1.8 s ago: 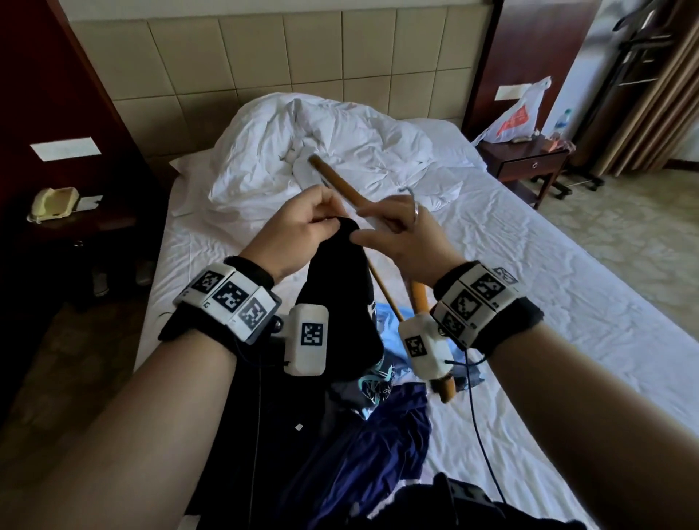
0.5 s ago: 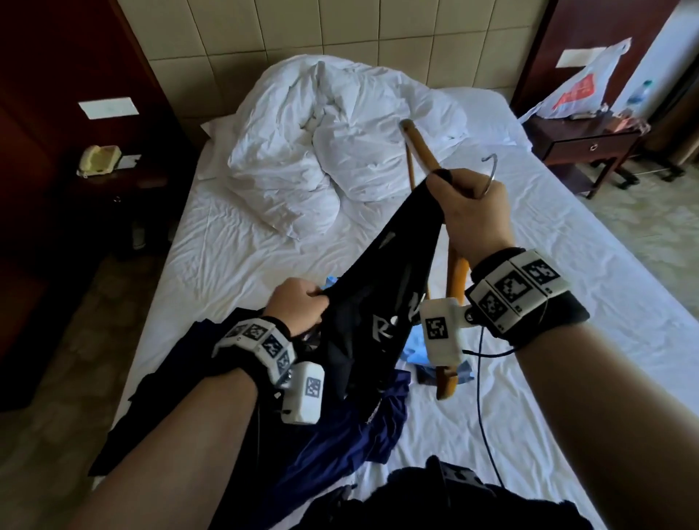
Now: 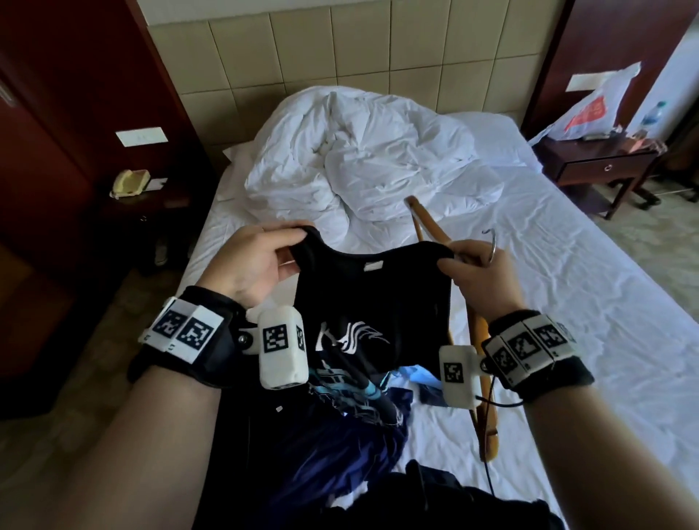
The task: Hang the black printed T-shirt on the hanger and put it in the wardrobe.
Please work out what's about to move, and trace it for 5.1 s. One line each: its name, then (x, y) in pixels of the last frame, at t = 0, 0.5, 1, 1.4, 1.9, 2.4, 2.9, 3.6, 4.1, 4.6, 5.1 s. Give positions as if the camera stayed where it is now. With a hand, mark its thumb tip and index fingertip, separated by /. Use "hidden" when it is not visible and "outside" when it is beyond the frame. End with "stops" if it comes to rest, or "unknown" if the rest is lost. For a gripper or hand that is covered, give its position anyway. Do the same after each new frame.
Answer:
black printed T-shirt: (366, 328) (339, 353) (344, 345) (346, 322) (325, 328) (297, 301) (295, 305) (307, 300) (311, 306) (351, 329) (355, 335)
slim wooden hanger: (464, 273) (445, 296) (447, 268) (448, 221) (410, 82) (374, 128) (371, 115) (377, 204) (349, 229) (389, 214) (379, 204)
left hand: (301, 232)/(312, 225) (271, 243)/(278, 232) (292, 233)/(299, 225) (295, 188)/(304, 189) (292, 155)/(302, 160) (201, 84)/(215, 85) (227, 86)/(238, 86) (162, 142)/(169, 131) (199, 151)/(210, 157) (331, 232)/(333, 216) (314, 237)/(307, 232)
right hand: (436, 261)/(438, 256) (418, 293)/(420, 292) (423, 264)/(422, 262) (426, 207)/(421, 215) (443, 9)/outside (389, 62)/(357, 65) (395, 60)/(365, 54) (365, 176)/(357, 175) (326, 229)/(323, 229) (350, 205)/(348, 205) (397, 233)/(408, 202)

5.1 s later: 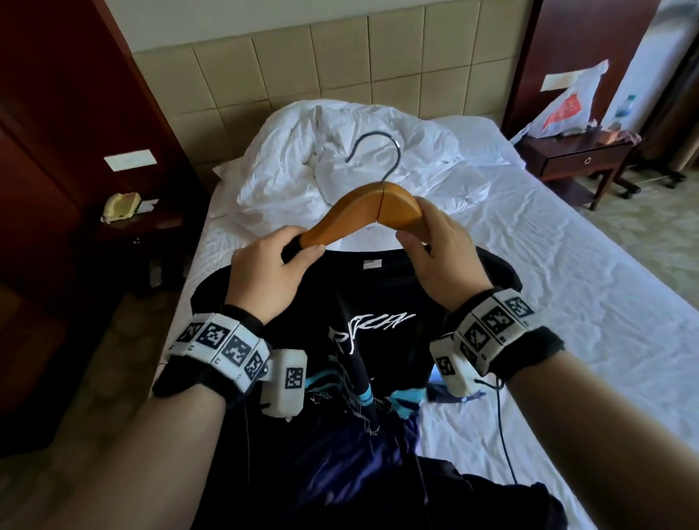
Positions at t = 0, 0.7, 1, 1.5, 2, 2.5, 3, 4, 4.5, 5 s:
black printed T-shirt: (366, 333) (391, 369) (394, 370) (399, 364) (397, 355) (413, 342) (410, 310) (382, 340) (339, 317) (327, 318)
slim wooden hanger: (379, 205) (381, 264) (391, 264) (409, 251) (416, 224) (429, 173) (444, 135) (355, 152) (295, 149) (294, 168)
left hand: (320, 242)/(312, 237) (336, 307)/(332, 300) (318, 301)/(325, 302) (307, 295)/(310, 295) (305, 278)/(306, 277) (286, 254)/(291, 268) (239, 203)/(243, 231) (334, 176)/(309, 131) (278, 173)/(249, 114) (273, 189)/(250, 136)
right hand: (398, 232)/(406, 203) (409, 288)/(422, 257) (418, 289)/(432, 257) (437, 279)/(449, 245) (443, 256)/(459, 220) (464, 210)/(484, 165) (484, 171)/(497, 126) (408, 185)/(422, 138) (478, 209)/(492, 176) (397, 185)/(419, 144)

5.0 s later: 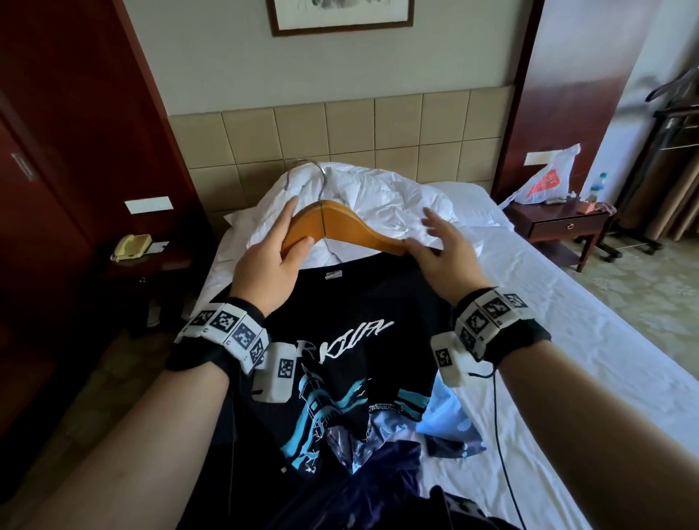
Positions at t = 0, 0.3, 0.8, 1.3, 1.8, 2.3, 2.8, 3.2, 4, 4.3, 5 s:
black printed T-shirt: (344, 350) (346, 361) (326, 386) (327, 420) (367, 426) (346, 432) (181, 489) outside hidden hidden hidden
slim wooden hanger: (324, 221) (332, 232) (323, 257) (331, 309) (358, 312) (314, 311) (117, 344) outside hidden hidden hidden
left hand: (308, 236)/(293, 195) (310, 249)/(292, 211) (262, 298)/(263, 282) (288, 340)/(281, 311) (315, 347)/(302, 314) (273, 356)/(251, 324) (61, 412)/(29, 371) outside unknown
right hand: (408, 238)/(426, 207) (372, 254)/(370, 227) (363, 280)/(363, 250) (365, 338)/(367, 307) (394, 337)/(390, 309) (357, 332)/(347, 301) (175, 358)/(171, 318) outside unknown

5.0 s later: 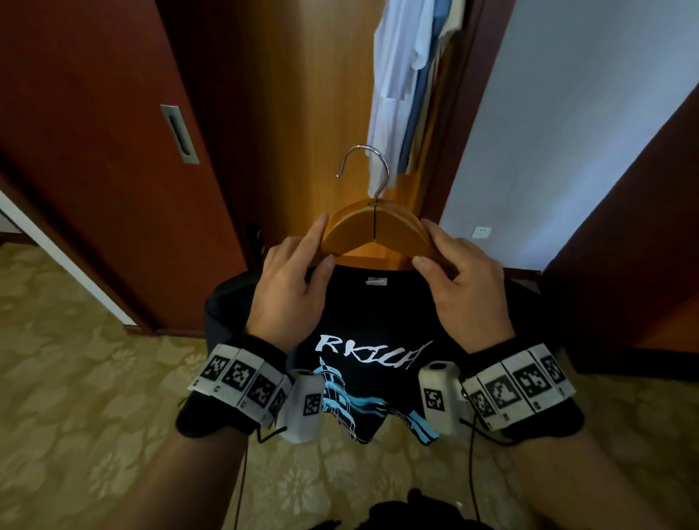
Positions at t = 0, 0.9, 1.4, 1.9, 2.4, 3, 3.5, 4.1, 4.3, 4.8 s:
black printed T-shirt: (371, 355) (318, 193) (345, 154) (356, 160) (364, 139) (374, 142) (364, 117) (387, 115) (391, 113) (385, 95)
slim wooden hanger: (375, 221) (315, 44) (365, 28) (369, 19) outside outside outside outside outside outside
left hand: (330, 258)/(317, 212) (303, 63)/(288, 17) (353, 34)/(357, 3) (373, 42)/outside (384, 29)/outside (388, 12)/outside outside outside outside outside
right hand: (418, 255)/(421, 219) (340, 74)/(350, 53) (375, 71)/(394, 43) (382, 63)/(398, 32) (395, 83)/(416, 55) (391, 79)/(412, 51) (391, 41)/(406, 4) (403, 23)/outside (408, 22)/outside outside

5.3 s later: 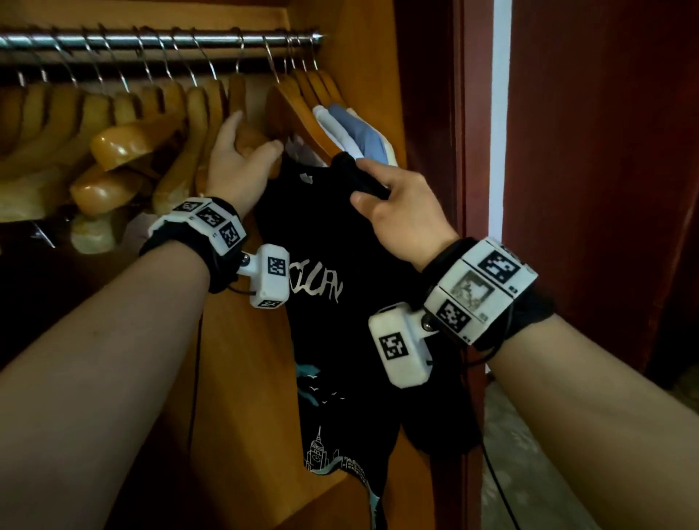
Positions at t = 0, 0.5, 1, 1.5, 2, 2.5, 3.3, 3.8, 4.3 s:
black printed T-shirt: (344, 311) (314, 266) (312, 258) (313, 258) (304, 269) stops
slim wooden hanger: (286, 107) (278, 65) (266, 60) (272, 82) (276, 87) stops
thick wooden hanger: (239, 109) (225, 108) (227, 104) (225, 108) (244, 106) (244, 107) (227, 90) (261, 164) (688, 306)
bunch of empty wooden hangers: (109, 153) (84, 154) (93, 153) (92, 149) (107, 148) (94, 139) (53, 151) (110, 162) hidden
left hand: (274, 137)/(238, 110) (246, 129)/(202, 98) (261, 137)/(221, 109) (259, 139)/(213, 110) (227, 108)/(215, 94) (236, 155)/(201, 142) (203, 136)/(186, 146) (301, 180)/(256, 128) outside/(536, 229)
right hand: (353, 191)/(355, 155) (318, 125)/(323, 98) (295, 104)/(295, 84) (296, 126)/(298, 120) (254, 113)/(275, 104) (256, 144)/(262, 131) (237, 161)/(265, 132) (337, 278)/(363, 222) outside

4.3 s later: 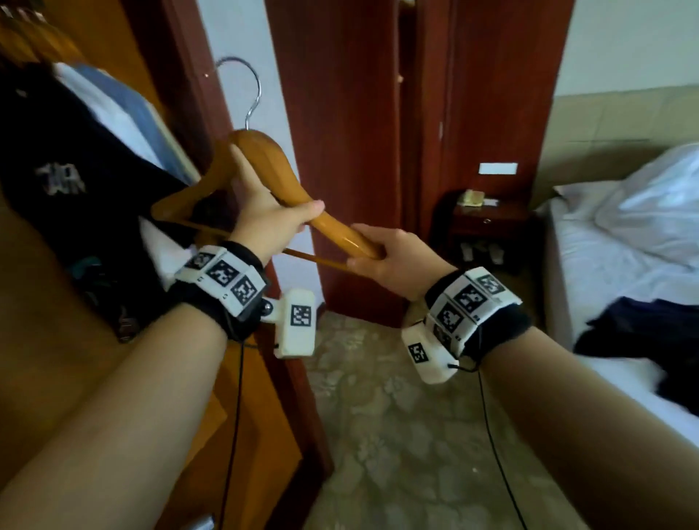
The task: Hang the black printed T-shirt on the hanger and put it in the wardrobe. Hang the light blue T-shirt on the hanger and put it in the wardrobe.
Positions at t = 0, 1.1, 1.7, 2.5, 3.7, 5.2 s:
thick wooden hanger: (253, 162) outside outside outside outside outside
left hand: (320, 203)/(229, 149) (695, 304)/(673, 286) outside outside outside outside
right hand: (348, 257)/(345, 231) outside outside outside outside outside

